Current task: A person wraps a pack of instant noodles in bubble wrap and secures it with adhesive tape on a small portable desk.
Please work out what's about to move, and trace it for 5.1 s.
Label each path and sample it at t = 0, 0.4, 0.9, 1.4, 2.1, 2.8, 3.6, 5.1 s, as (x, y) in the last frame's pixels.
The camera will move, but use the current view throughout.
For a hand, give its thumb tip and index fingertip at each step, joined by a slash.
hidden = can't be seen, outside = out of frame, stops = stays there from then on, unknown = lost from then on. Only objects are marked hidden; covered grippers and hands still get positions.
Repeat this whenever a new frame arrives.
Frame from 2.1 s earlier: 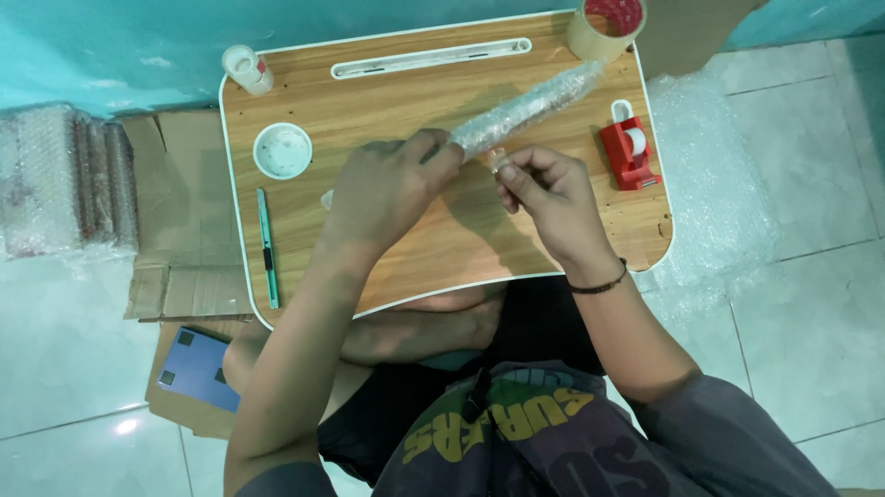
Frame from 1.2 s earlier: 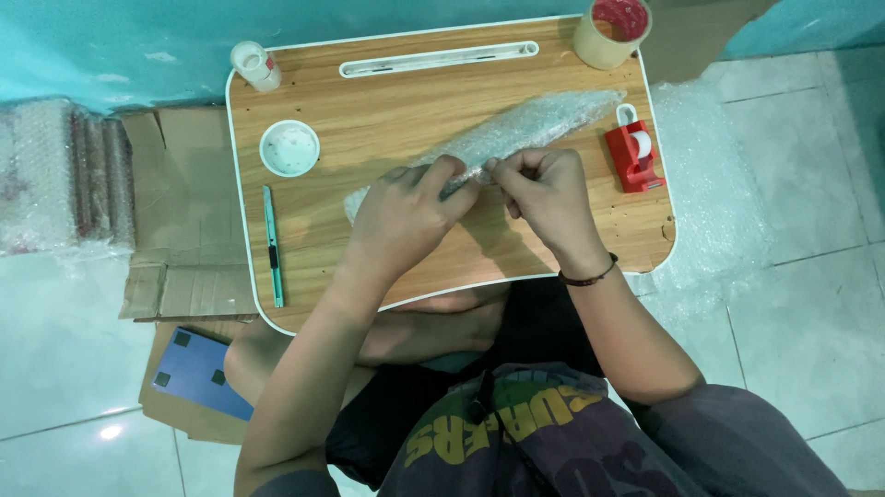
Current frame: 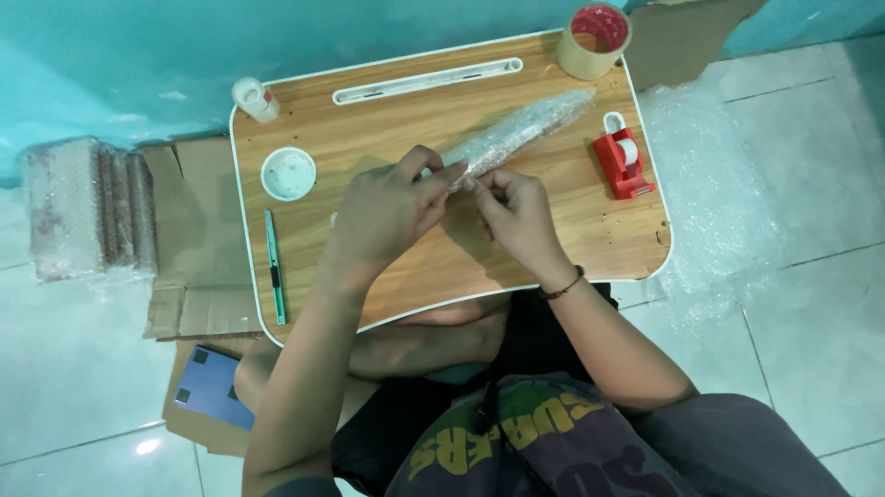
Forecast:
bubble-wrapped noodle pack: (466, 162) (468, 162) (449, 212) (447, 213) (439, 188) (435, 190) (451, 197) (434, 161)
left hand: (441, 191)/(454, 171) (444, 195)/(445, 152) (438, 284)/(436, 240) (379, 272)/(349, 235) (439, 226)/(393, 198) (413, 159)/(391, 114) (426, 144)/(409, 108) (413, 258)/(418, 258)
right hand: (474, 184)/(470, 201) (477, 201)/(493, 206) (571, 209)/(591, 196) (567, 231)/(560, 189) (478, 248)/(498, 197) (485, 229)/(495, 184) (547, 212)/(540, 185) (495, 211)/(484, 210)

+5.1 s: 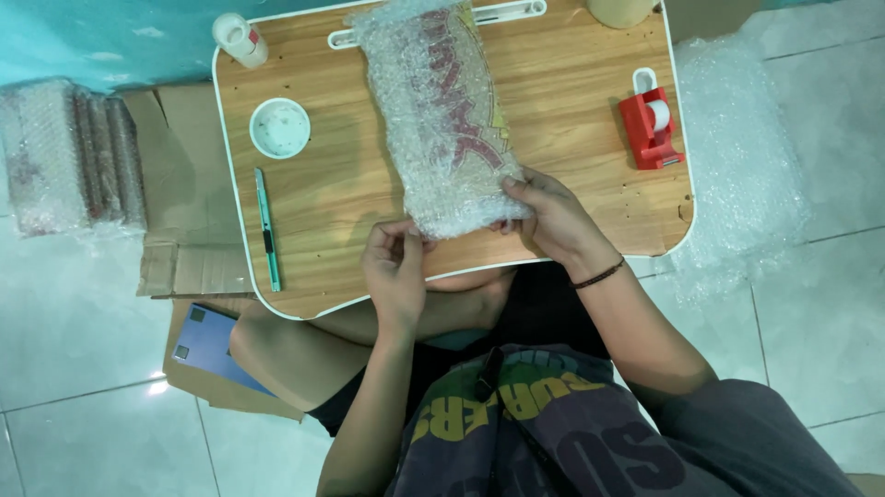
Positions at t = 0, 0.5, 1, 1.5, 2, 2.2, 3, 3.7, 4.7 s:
bubble-wrapped noodle pack: (438, 117) (438, 118) (436, 112) (436, 112) (430, 112) (429, 113) (422, 114) (460, 107) (429, 119)
roll of clear packing tape: (622, 8) (622, 8) (622, 8) (622, 8) (622, 8) (622, 8) (622, 8) (622, 8) outside
left hand: (412, 228)/(417, 228) (415, 240)/(411, 239) (426, 229)/(428, 236) (414, 224)/(441, 244) (427, 225)/(414, 256) (429, 228)/(409, 252) (413, 226)/(411, 245) (430, 236)/(409, 221) (471, 317)/(471, 310)
right hand: (504, 179)/(492, 176) (511, 173)/(496, 167) (510, 176)/(496, 169) (506, 182)/(494, 172) (494, 229)/(509, 156) (498, 220)/(518, 155) (498, 212)/(502, 211) (535, 209)/(548, 189) (614, 27)/outside

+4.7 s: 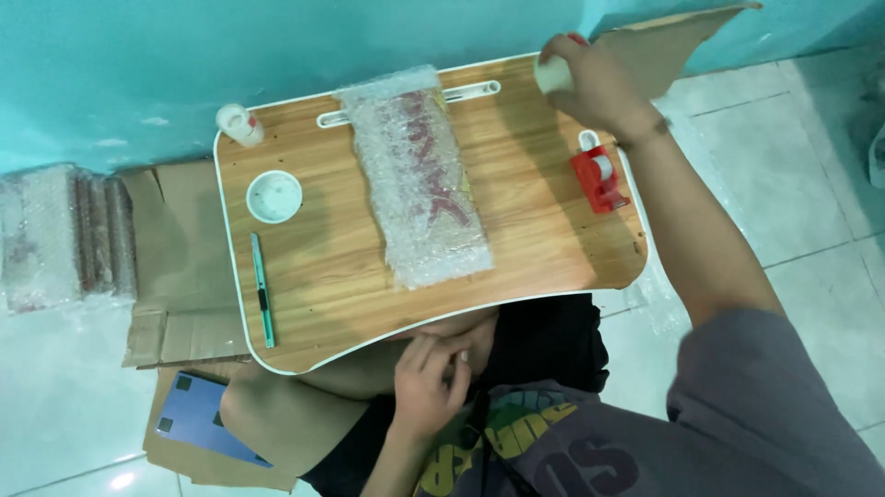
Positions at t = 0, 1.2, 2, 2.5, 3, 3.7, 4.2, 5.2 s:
roll of clear packing tape: (561, 68) (487, 340) (482, 353) (471, 363) (474, 382) (468, 372) (469, 353) (469, 377)
left hand: (465, 351)/(465, 344) (443, 292)/(441, 294) (468, 262)/(463, 263) (461, 276)/(456, 280) (466, 275)/(460, 274) (452, 272)/(448, 269) (451, 256)/(443, 257) (455, 272)/(451, 269)
right hand: (559, 99)/(547, 62) (477, 352)/(465, 322) (462, 345)/(459, 322) (460, 377)/(451, 339) (466, 371)/(456, 349) (466, 361)/(451, 351) (458, 331)/(452, 329) (458, 349)/(456, 339)

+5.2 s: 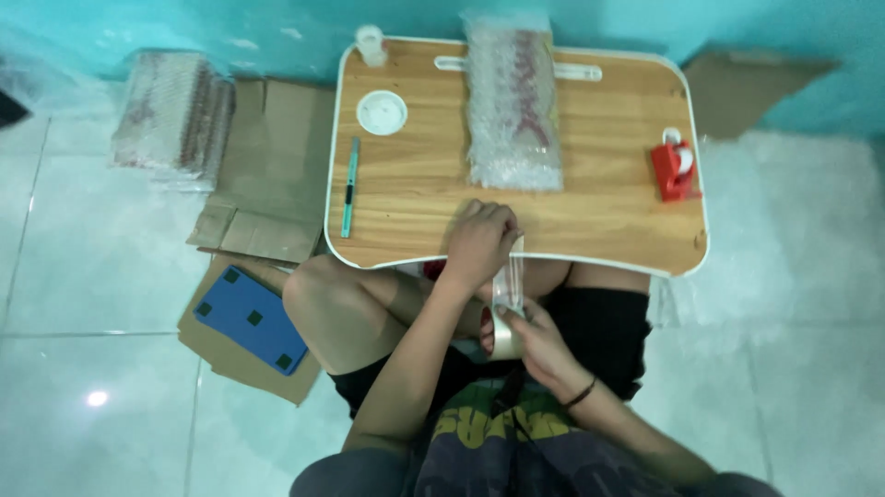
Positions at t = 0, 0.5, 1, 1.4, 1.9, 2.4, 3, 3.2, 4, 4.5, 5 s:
left hand: (513, 231)/(509, 228) (517, 237)/(506, 230) (513, 232)/(496, 216) (497, 221)/(478, 211) (524, 229)/(481, 202) (524, 228)/(481, 203) (526, 227)/(483, 204) (524, 226)/(482, 203) (509, 247)/(489, 207) (504, 239)/(489, 205) (505, 240)/(490, 206)

